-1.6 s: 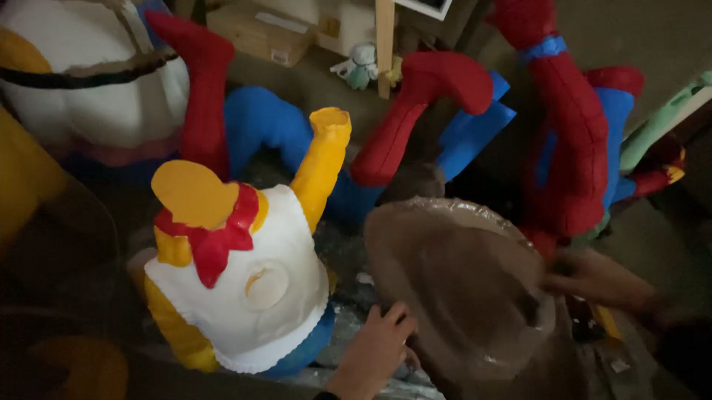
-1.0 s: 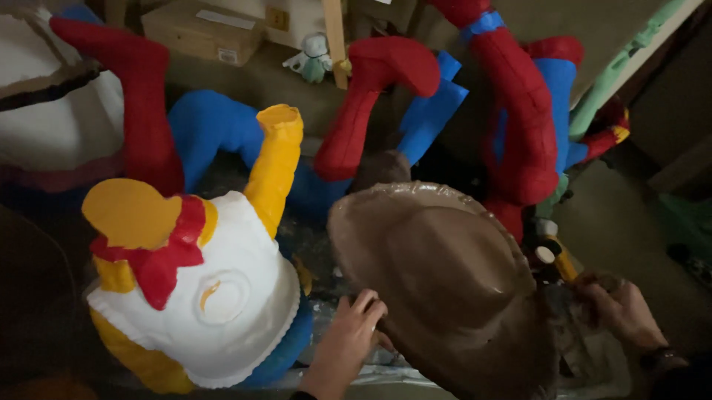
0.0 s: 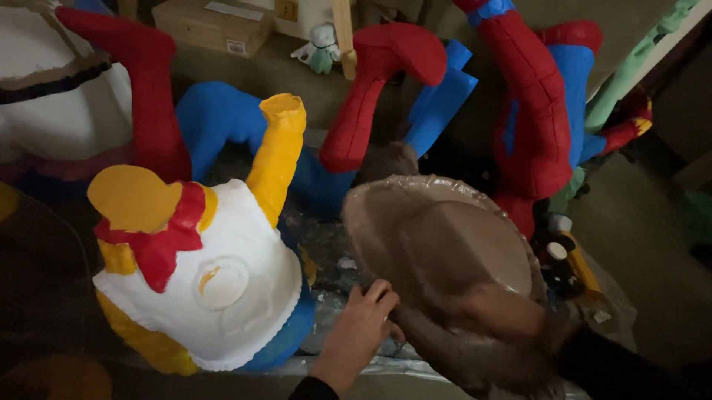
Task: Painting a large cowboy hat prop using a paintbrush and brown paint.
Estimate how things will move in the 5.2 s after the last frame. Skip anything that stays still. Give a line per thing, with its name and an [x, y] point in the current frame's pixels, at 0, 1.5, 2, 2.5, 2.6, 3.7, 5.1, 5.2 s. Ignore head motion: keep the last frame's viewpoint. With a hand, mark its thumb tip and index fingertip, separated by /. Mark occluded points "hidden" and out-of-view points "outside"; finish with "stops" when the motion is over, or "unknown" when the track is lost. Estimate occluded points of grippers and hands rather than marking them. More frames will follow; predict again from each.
large brown cowboy hat prop: [454, 272] [440, 264] [420, 267] [407, 269] [403, 268] [473, 270] [462, 266] [461, 267]
paintbrush with light blue handle: [447, 302] [627, 329] [558, 356] [569, 373] [575, 373] [681, 346] [521, 307] [543, 298]
left hand: [396, 333]/[397, 306] [358, 308]/[365, 292] unknown
right hand: [458, 328]/[436, 308] [625, 342]/[622, 350] [569, 352]/[565, 354] [582, 366]/[579, 373] [587, 371]/[583, 378] [648, 345]/[628, 364] [528, 298]/[530, 303] [544, 289]/[545, 288]

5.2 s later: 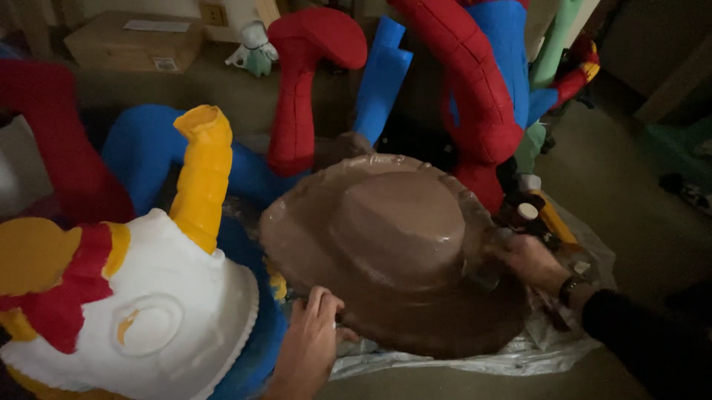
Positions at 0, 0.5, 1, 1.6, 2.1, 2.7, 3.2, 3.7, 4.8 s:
large brown cowboy hat prop: [393, 249] [393, 253] [391, 256] [397, 264] [398, 265] [407, 267] [409, 267] [407, 270] [401, 264]
paintbrush with light blue handle: [489, 258] [436, 301] [477, 272] [500, 228] [519, 311] [522, 268] [493, 198] [517, 287] [491, 296]
left hand: [350, 335]/[339, 306] [346, 339]/[336, 308] [353, 343]/[334, 314] [336, 348]/[329, 317] [325, 347]/[324, 316] [335, 356]/[326, 318] [328, 361]/[323, 320] [325, 351]/[323, 316] [326, 342]/[325, 314]
right hand: [488, 249]/[490, 247] [443, 304]/[438, 298] [486, 281]/[472, 274] [509, 237]/[496, 231] [517, 298]/[518, 301] [536, 269]/[517, 269] [501, 205]/[488, 199] [519, 270]/[529, 278] [506, 321]/[502, 299]

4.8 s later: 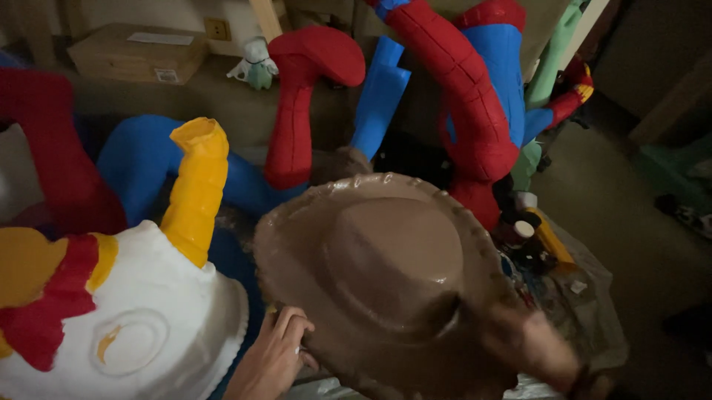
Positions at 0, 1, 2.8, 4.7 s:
large brown cowboy hat prop: [386, 280] [388, 279] [396, 255] [404, 232]
paintbrush with light blue handle: [478, 314] [451, 299] [501, 329] [537, 248]
left hand: [308, 358]/[308, 329] [312, 353]/[309, 328] [443, 362]/[411, 336] [331, 303]/[313, 325]
right hand: [493, 341]/[489, 318] [479, 315]/[475, 302] [488, 329]/[487, 319] [523, 269]/[522, 253]

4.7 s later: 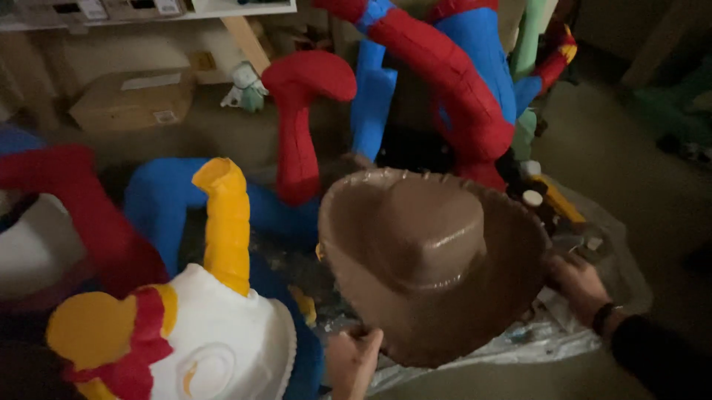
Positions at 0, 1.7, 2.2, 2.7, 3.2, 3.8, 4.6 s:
large brown cowboy hat prop: [431, 256] hidden [431, 283] [449, 274] [460, 287] [455, 298] [443, 306]
paintbrush with light blue handle: [560, 251] [546, 331] [569, 342] [622, 272] [491, 327] [453, 346] [444, 332]
right hand: [550, 273]/[546, 258] [558, 338]/[551, 327] [567, 350]/[569, 355] [644, 281]/[629, 278] [511, 347]/[500, 330] [462, 370]/[454, 356] [464, 350]/[447, 331]

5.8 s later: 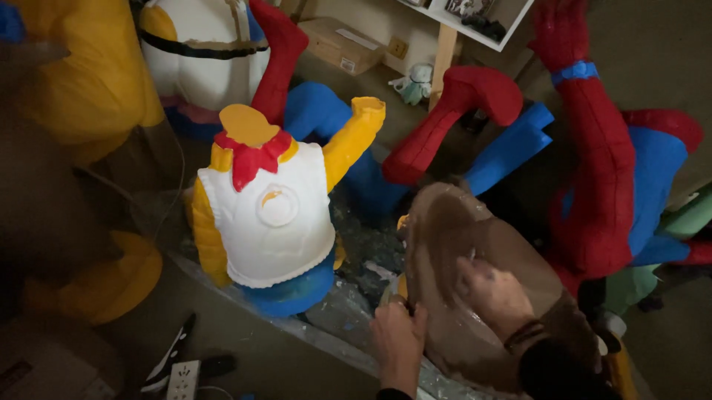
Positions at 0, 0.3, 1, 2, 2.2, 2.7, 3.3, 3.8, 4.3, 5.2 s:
large brown cowboy hat prop: [497, 291] [497, 290] [493, 286] [504, 289] [508, 293] [509, 293] [507, 297] [511, 292] [513, 296] [507, 298]
paintbrush with light blue handle: [469, 264] [470, 325] [467, 339] [454, 318] [472, 338] [462, 326] [505, 346] [516, 357] [455, 293] [469, 343]
left hand: [423, 304]/[405, 315] [425, 309]/[408, 320] [422, 304]/[408, 314] [421, 302]/[402, 307] [418, 302]/[402, 306] [418, 301]/[403, 305] [420, 300]/[403, 305] [425, 298]/[407, 302] [423, 298]/[405, 304] [418, 296]/[395, 294]
right hand: [468, 294]/[467, 268] [477, 333]/[468, 313] [486, 354]/[465, 336] [456, 331]/[468, 332] [484, 326]/[474, 326] [457, 326]/[463, 325] [514, 360]/[508, 352] [523, 377]/[514, 354] [469, 291]/[459, 293] [483, 339]/[471, 342]

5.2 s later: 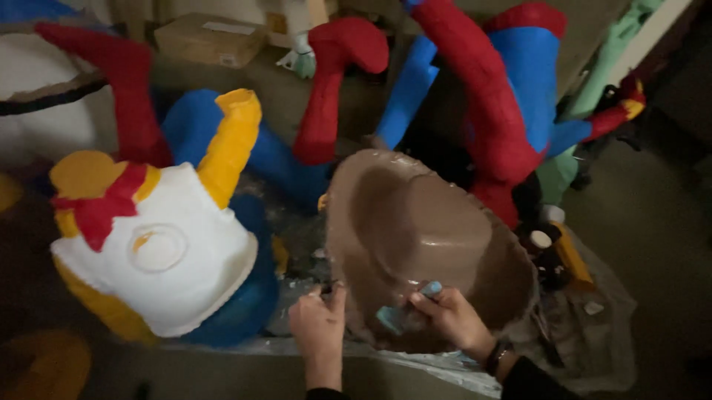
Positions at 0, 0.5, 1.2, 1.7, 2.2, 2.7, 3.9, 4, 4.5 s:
large brown cowboy hat prop: [426, 251] [438, 257] [426, 260] [421, 262] [434, 258] [438, 261] [438, 263] [435, 264] [425, 257]
paintbrush with light blue handle: [407, 308] [592, 280] [525, 354] [551, 367] [594, 287] [536, 303] [529, 295] [528, 297] [509, 287]
left hand: [343, 284]/[323, 290] [347, 289]/[333, 294] [323, 297]/[314, 303] [314, 303]/[304, 316] [354, 305]/[340, 332] [360, 311]/[348, 340] [405, 348]/[398, 339] [411, 351]/[406, 346] [412, 338]/[410, 339]
right hand: [417, 299]/[410, 305] [599, 273]/[591, 280] [531, 348]/[527, 348] [555, 359]/[552, 373] [606, 280]/[593, 296] [554, 290]/[539, 307] [540, 282]/[537, 293] [539, 283]/[535, 290] [514, 295]/[506, 287]

